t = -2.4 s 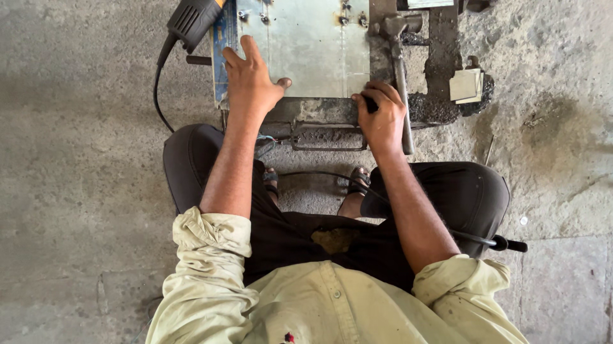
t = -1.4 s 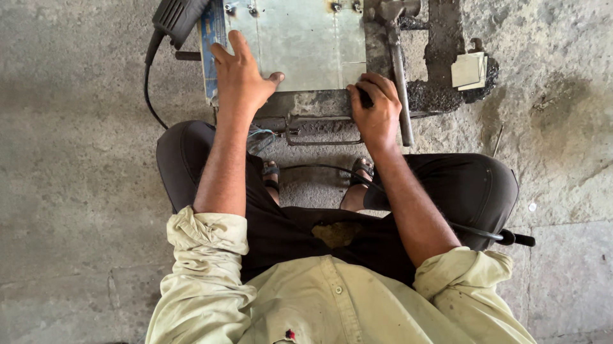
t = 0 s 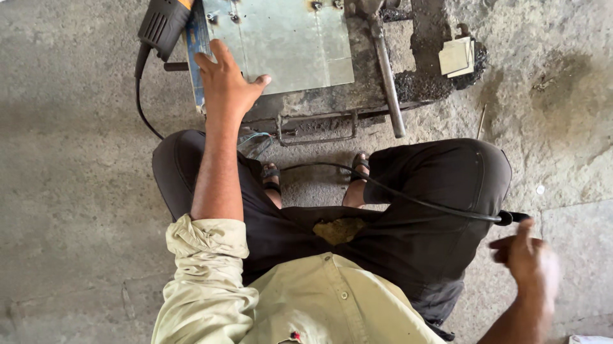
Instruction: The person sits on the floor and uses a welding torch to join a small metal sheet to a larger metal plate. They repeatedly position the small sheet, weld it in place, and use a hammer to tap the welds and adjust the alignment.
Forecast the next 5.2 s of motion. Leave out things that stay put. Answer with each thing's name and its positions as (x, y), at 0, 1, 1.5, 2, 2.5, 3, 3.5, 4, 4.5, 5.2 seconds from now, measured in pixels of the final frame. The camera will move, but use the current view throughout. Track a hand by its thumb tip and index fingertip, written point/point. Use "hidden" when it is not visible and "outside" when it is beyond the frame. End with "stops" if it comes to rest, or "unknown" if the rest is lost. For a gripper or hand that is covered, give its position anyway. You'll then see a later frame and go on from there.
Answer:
left hand: (267, 78)/(211, 35) (266, 82)/(219, 49) (266, 80)/(218, 45) (276, 83)/(222, 50) (302, 79)/(313, 69) (309, 79)/(301, 78) (306, 87)/(304, 90) (312, 87)/(307, 85) (319, 85)/(314, 68) (314, 86)/(317, 71)
right hand: (525, 219)/(494, 248) (363, 125)/(361, 115) (310, 106)/(320, 74) (308, 109)/(319, 75) (308, 113)/(323, 78) (345, 87)/(349, 72) (335, 85)/(352, 69) (335, 85)/(352, 69) (338, 84)/(353, 68) (342, 82)/(345, 69)

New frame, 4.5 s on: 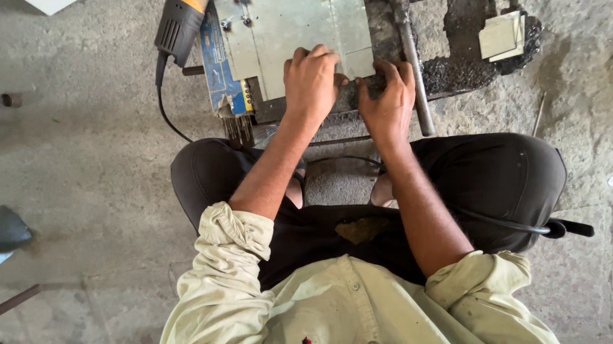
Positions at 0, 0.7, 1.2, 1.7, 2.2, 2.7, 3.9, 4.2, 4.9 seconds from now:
left hand: (341, 81)/(335, 63) (334, 84)/(338, 67) (332, 86)/(340, 65) (333, 81)/(338, 70) (350, 112)/(344, 82) (353, 114)/(342, 75) (348, 124)/(340, 75) (345, 127)/(343, 79) (253, 74)/(220, 73)
right hand: (361, 81)/(378, 62) (366, 79)/(369, 64) (362, 79)/(368, 71) (363, 80)/(369, 73) (363, 82)/(369, 74) (363, 80)/(373, 69) (362, 83)/(367, 75) (361, 75)/(370, 55) (361, 77)/(368, 54)

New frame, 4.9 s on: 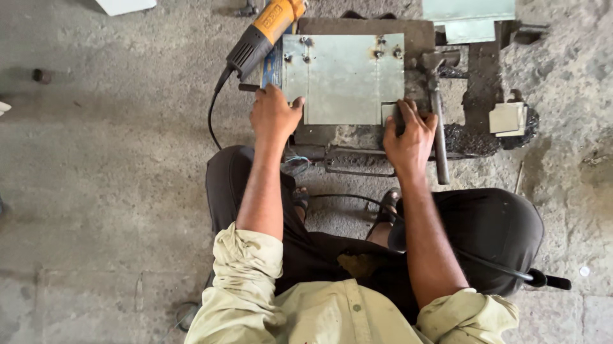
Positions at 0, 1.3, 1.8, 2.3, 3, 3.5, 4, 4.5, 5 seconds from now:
large notched metal plate: (343, 78) (333, 67) (331, 68) (341, 75) (336, 77) (336, 84) stops
small square metal sheet: (392, 115) (379, 117) (382, 119) (391, 117) (394, 130) (388, 122) stops
left hand: (302, 100)/(274, 94) (342, 125)/(347, 112) (306, 118)/(336, 95) (327, 119)/(346, 100) (327, 121)/(345, 103) (330, 133)/(334, 126) (329, 130)/(344, 114) (330, 131)/(351, 110) (331, 138)/(361, 115)
right hand: (393, 120)/(402, 103) (378, 129)/(388, 115) (384, 131)/(394, 118) (391, 127)/(397, 118) (385, 145)/(400, 135) (379, 139)/(391, 129) (379, 135)/(391, 125) stops

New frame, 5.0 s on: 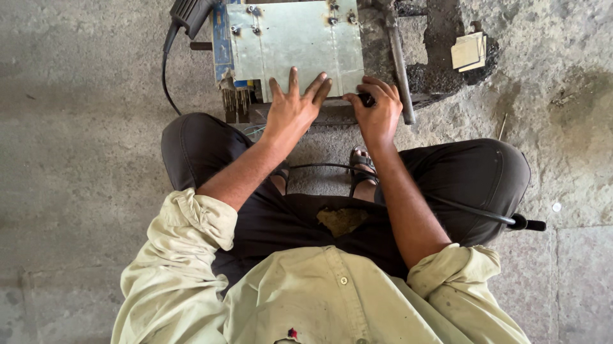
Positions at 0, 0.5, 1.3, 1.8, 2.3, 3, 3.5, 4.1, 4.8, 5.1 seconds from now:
left hand: (299, 109)/(325, 81) (304, 114)/(339, 92) (309, 102)/(341, 88) (307, 100)/(339, 88) (307, 105)/(338, 90) (302, 102)/(336, 84) (304, 105)/(334, 87) (306, 105)/(336, 86) (303, 106)/(338, 87) (311, 105)/(341, 88)

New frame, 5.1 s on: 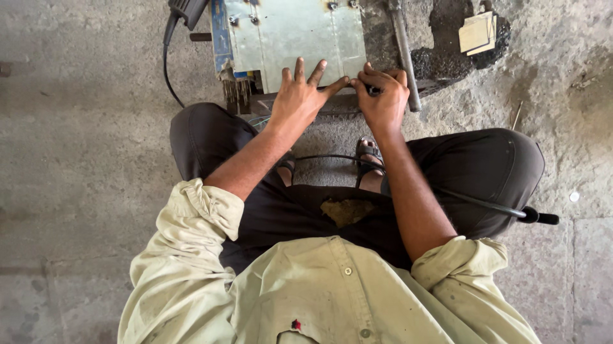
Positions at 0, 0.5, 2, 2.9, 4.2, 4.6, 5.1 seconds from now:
black welding electrode holder: (539, 217) (539, 217) (571, 211) (555, 140) (545, 148) stops
left hand: (315, 97)/(346, 79) (316, 90)/(347, 75) (314, 88)/(349, 73) (308, 87)/(347, 72) stops
right hand: (354, 82)/(362, 73) (353, 81)/(361, 72) (577, 208)/(566, 203) (488, 142)/(571, 137) (482, 139)/(565, 130) (483, 142)/(573, 135) (482, 140)/(568, 133)

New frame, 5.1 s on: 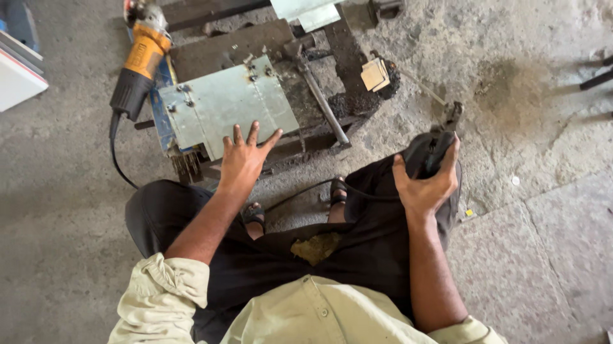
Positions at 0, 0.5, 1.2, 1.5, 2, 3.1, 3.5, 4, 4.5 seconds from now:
black welding electrode holder: (436, 150) (436, 153) (477, 146) (442, 149) (466, 145) (440, 147) (433, 148) (458, 143) (475, 152)
right hand: (401, 157)/(455, 136) (399, 159)/(445, 136) (451, 148)/(481, 144) (406, 154)/(458, 138) (434, 148)/(487, 147) (401, 152)/(462, 147) (398, 153)/(453, 149) (421, 151)/(478, 149) (460, 151)/(493, 154)

